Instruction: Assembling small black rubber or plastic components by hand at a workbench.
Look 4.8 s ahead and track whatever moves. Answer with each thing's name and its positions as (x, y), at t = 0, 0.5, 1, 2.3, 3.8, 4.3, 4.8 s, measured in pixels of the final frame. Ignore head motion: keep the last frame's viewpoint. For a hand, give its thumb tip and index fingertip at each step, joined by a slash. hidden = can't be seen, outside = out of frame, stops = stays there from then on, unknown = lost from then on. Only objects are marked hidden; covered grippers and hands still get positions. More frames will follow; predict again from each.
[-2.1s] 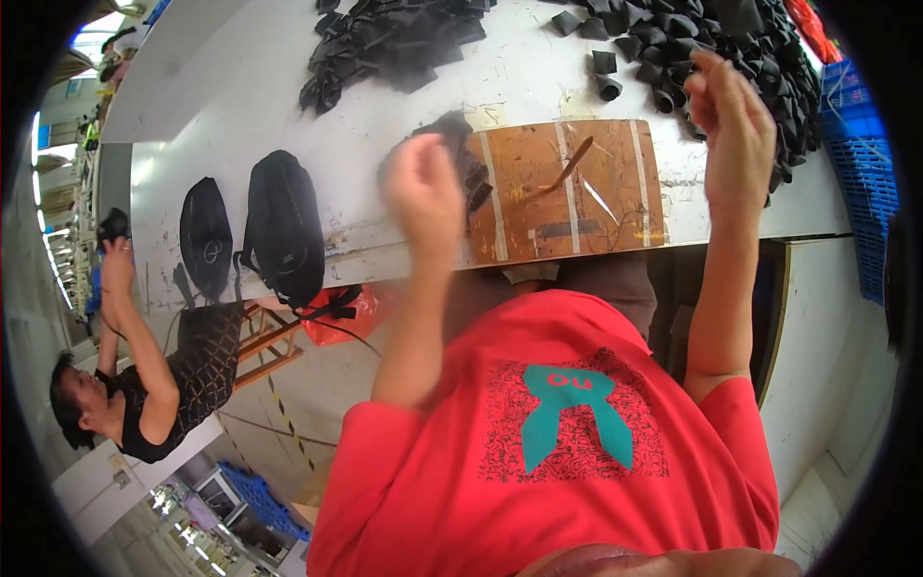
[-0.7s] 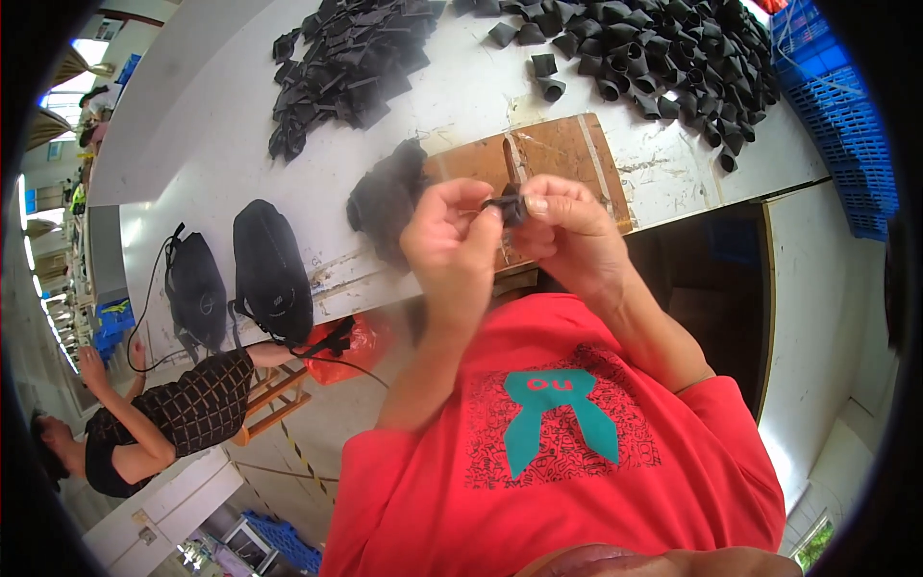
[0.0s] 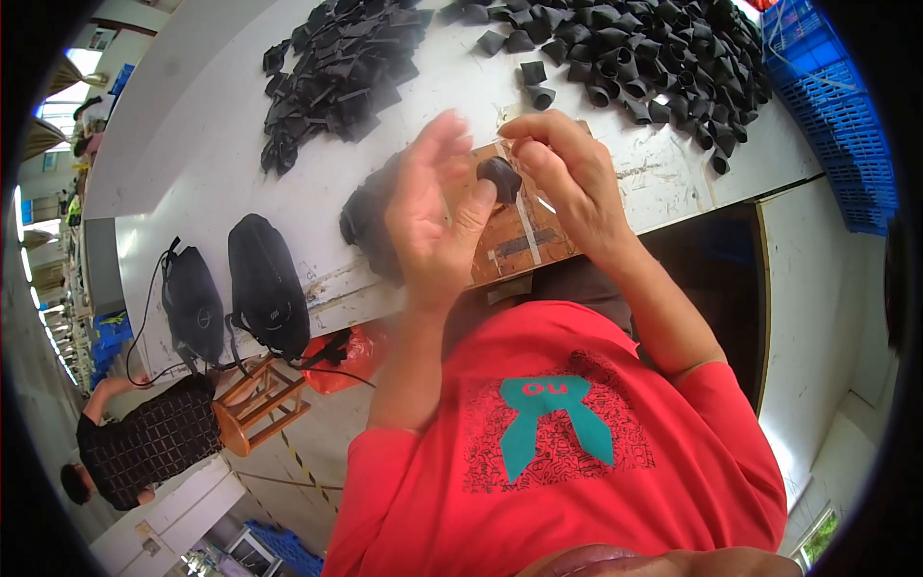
small black fabric sleeve: (499, 180) (466, 177) (478, 184) hidden hidden hidden hidden
small black fabric sleeve: hidden hidden hidden (495, 236) (495, 195) (499, 188) (473, 186)
left hand: (479, 171)/(448, 126) (417, 183)/(428, 171) (445, 191)/(449, 182) (446, 245)/(458, 235) (447, 193)/(460, 168) (479, 168)/(473, 148) (424, 190)/(432, 183)
right hand: (510, 159)/(516, 147) (495, 179)/(507, 167) (500, 182)/(501, 173) (496, 209)/(481, 227) (498, 146)/(508, 183) (499, 195)/(514, 151) (496, 185)/(507, 175)

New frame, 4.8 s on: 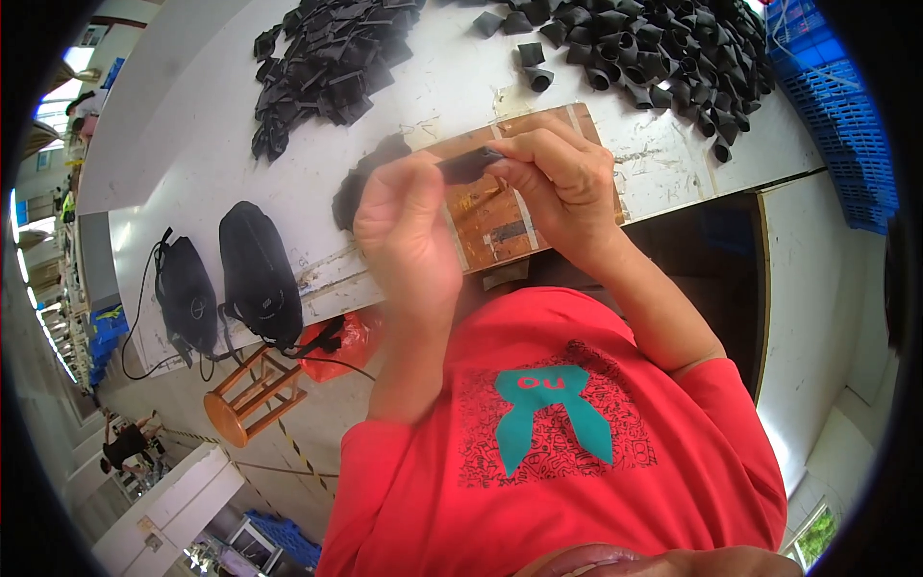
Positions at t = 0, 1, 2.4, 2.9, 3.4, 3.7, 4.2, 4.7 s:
small black fabric sleeve: hidden hidden (496, 222) (499, 191) (488, 160) (495, 156) (468, 160) hidden
left hand: (415, 170)/(423, 163) (352, 237)/(344, 209) (479, 226)/(464, 201) (474, 193)/(469, 176) (454, 162)/(470, 143) (476, 149)/(457, 106) (428, 168)/(432, 156) (370, 195)/(364, 193)
right hand: (492, 165)/(502, 154) (618, 61)/(595, 60) (512, 206)/(510, 201) (519, 167)/(517, 198) (496, 127)/(494, 163) (503, 169)/(524, 123) (496, 159)/(510, 152) (594, 73)/(565, 81)

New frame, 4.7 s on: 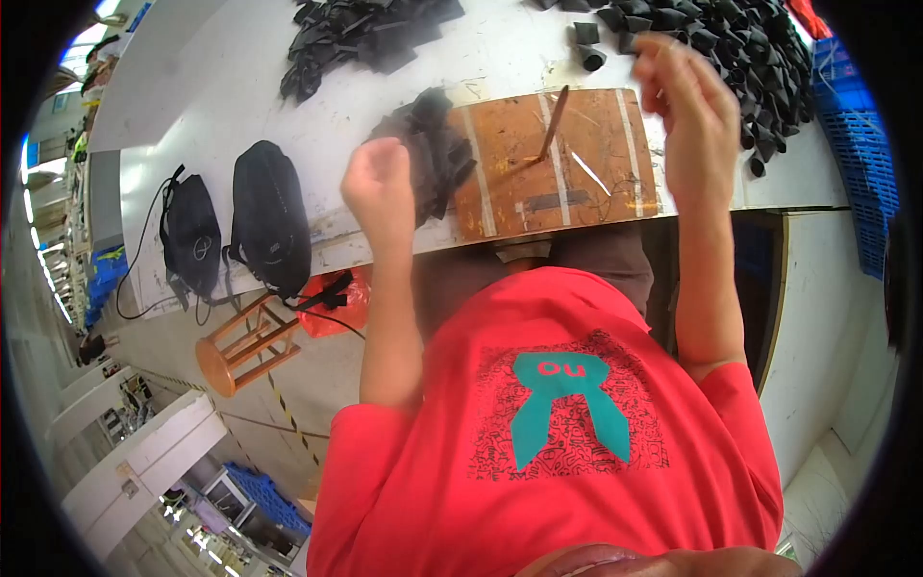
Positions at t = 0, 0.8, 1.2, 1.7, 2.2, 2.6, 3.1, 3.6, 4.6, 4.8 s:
small black fabric sleeve: hidden hidden (453, 153) (519, 153) (540, 165) (543, 134) (532, 101) (527, 109) hidden hidden
small black fabric sleeve: hidden hidden hidden hidden hidden hidden hidden hidden (483, 142) (529, 158)
left hand: (403, 145)/(396, 143) (437, 145)/(423, 156) (429, 143)/(434, 147) (509, 168)/(499, 158) (520, 164)/(513, 141) (510, 108)/(523, 99) (490, 88)/(502, 79) (474, 105)/(477, 98) (455, 140)/(457, 139) (518, 163)/(515, 156)
right hand: (665, 58)/(633, 60) (542, 180)/(541, 191) (522, 190)/(528, 188) (540, 177)/(548, 174) (565, 150)/(558, 176) (553, 90)/(552, 129) (547, 135)/(573, 97) (566, 120)/(572, 111) (528, 179)/(537, 172) (540, 175)/(549, 162)

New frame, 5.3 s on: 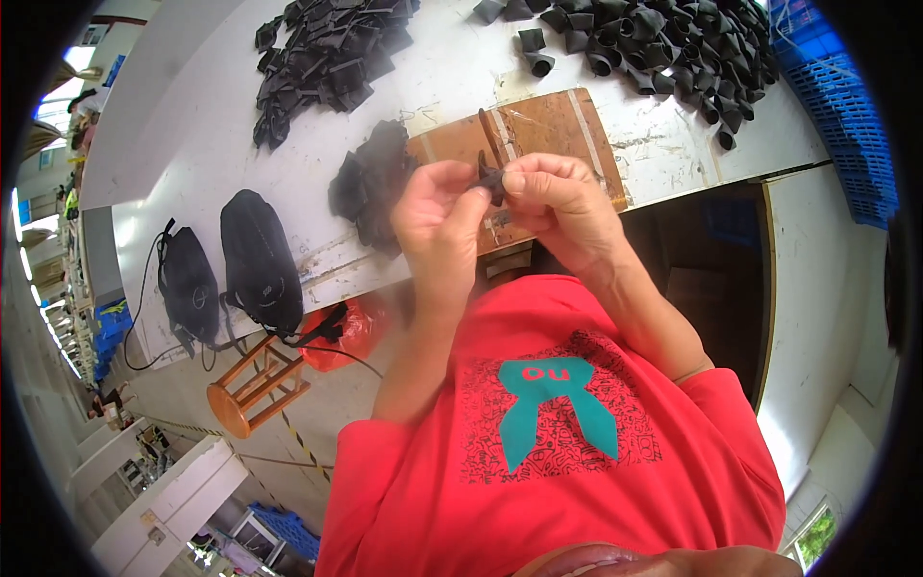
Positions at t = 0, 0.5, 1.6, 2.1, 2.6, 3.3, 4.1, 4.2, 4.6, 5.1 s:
small black fabric sleeve: (492, 182) (483, 134) (464, 129) hidden hidden hidden hidden hidden hidden hidden
small black fabric sleeve: hidden hidden hidden hidden hidden (477, 164) (481, 133) (494, 135) (481, 129) (457, 129)
left hand: (486, 191)/(475, 166) (441, 131)/(454, 110) (374, 155)/(374, 150) (388, 172)/(375, 180) (367, 172)/(366, 175) (457, 179)/(444, 164) (442, 127)/(451, 121) (450, 138)/(454, 133) (437, 115)/(434, 99) (400, 136)/(412, 126)
right hand: (515, 172)/(511, 183) (481, 101)/(493, 133) (524, 99)/(524, 106) (532, 165)/(520, 184) (501, 198)/(502, 206) (500, 170)/(493, 158) (486, 100)/(494, 140) (494, 109)/(494, 145) (483, 152)/(501, 104) (494, 135)/(506, 122)

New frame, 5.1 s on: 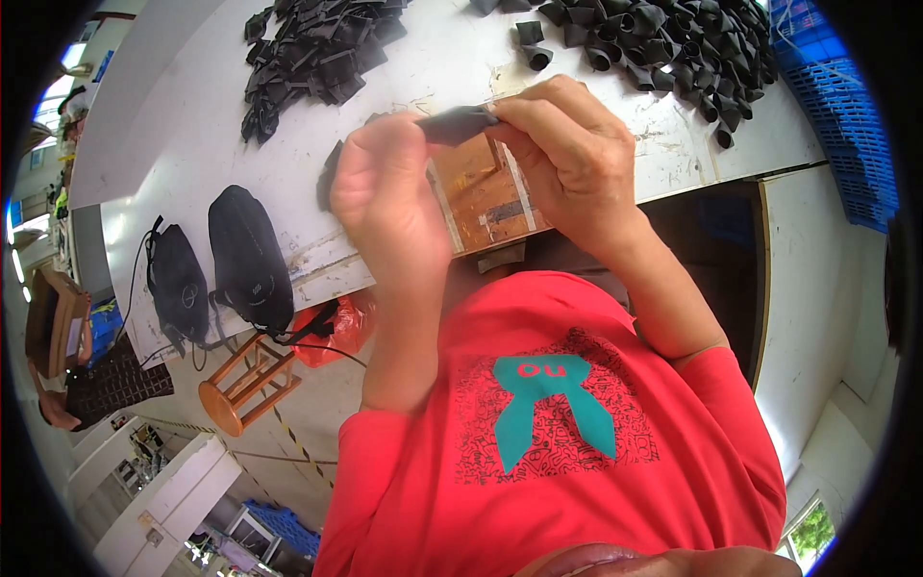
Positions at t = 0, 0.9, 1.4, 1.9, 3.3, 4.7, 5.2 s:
small black fabric sleeve: hidden hidden (341, 163) (337, 157) (483, 225) (487, 144) (461, 124)
left hand: (395, 134)/(408, 122) (360, 168)/(348, 186) (339, 179)/(340, 182) (310, 168)/(312, 163) (472, 198)/(470, 192) (443, 132)/(459, 121) (416, 119)/(420, 105)
right hand: (494, 132)/(508, 119) (853, 354)/(847, 336) (849, 393)/(844, 383) (856, 403)/(849, 395) (484, 196)/(482, 184) (491, 96)/(501, 139) (476, 157)/(494, 100)

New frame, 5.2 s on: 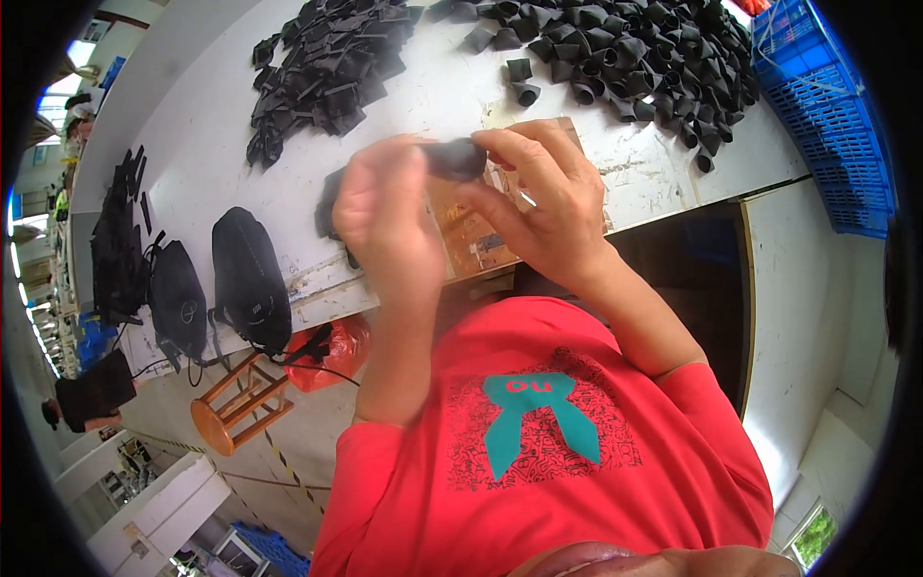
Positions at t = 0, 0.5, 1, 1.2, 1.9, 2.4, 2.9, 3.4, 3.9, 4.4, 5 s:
small black fabric sleeve: hidden hidden hidden hidden hidden (373, 168) (450, 194) (469, 213) (474, 204) (477, 173) (481, 168)
left hand: (415, 154)/(419, 142) (411, 166)/(416, 152) (447, 167)/(442, 156) (460, 170)/(455, 162) (351, 164)/(333, 172) (356, 174)/(359, 176) (456, 213)/(461, 202) (455, 218)/(454, 215) (467, 208)/(462, 194) (437, 168)/(455, 150) (456, 160)/(444, 132)
right hand: (467, 189)/(483, 138) (493, 174)/(493, 161) (484, 163)/(485, 147) (486, 168)/(486, 156) (555, 148)/(531, 162) (468, 231)/(470, 223) (475, 226)/(473, 205) (485, 221)/(482, 212) (498, 192)/(494, 206) (479, 134)/(491, 174) (473, 145)/(485, 174)

